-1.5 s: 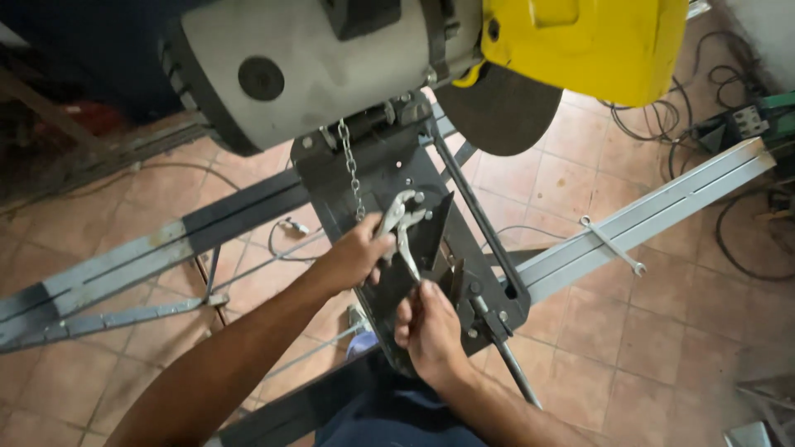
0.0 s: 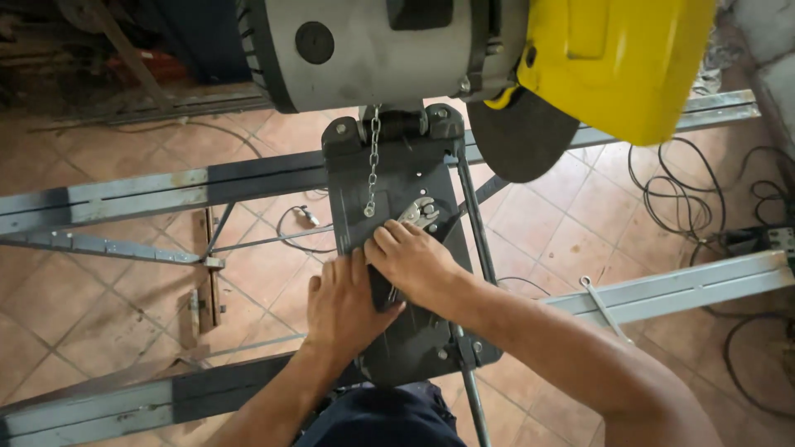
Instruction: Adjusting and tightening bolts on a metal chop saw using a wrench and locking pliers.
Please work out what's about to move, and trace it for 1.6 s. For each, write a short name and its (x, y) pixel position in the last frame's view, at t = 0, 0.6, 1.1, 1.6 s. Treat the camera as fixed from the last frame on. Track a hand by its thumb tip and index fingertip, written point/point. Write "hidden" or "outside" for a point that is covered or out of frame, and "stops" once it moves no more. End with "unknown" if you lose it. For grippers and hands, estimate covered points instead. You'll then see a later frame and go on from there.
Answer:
left hand: (395, 311)/(361, 256) (398, 305)/(362, 268) (365, 288)/(347, 274) (359, 278)/(340, 279)
right hand: (379, 260)/(370, 246) (375, 258)/(371, 254) (406, 293)/(360, 253) (402, 294)/(360, 255)

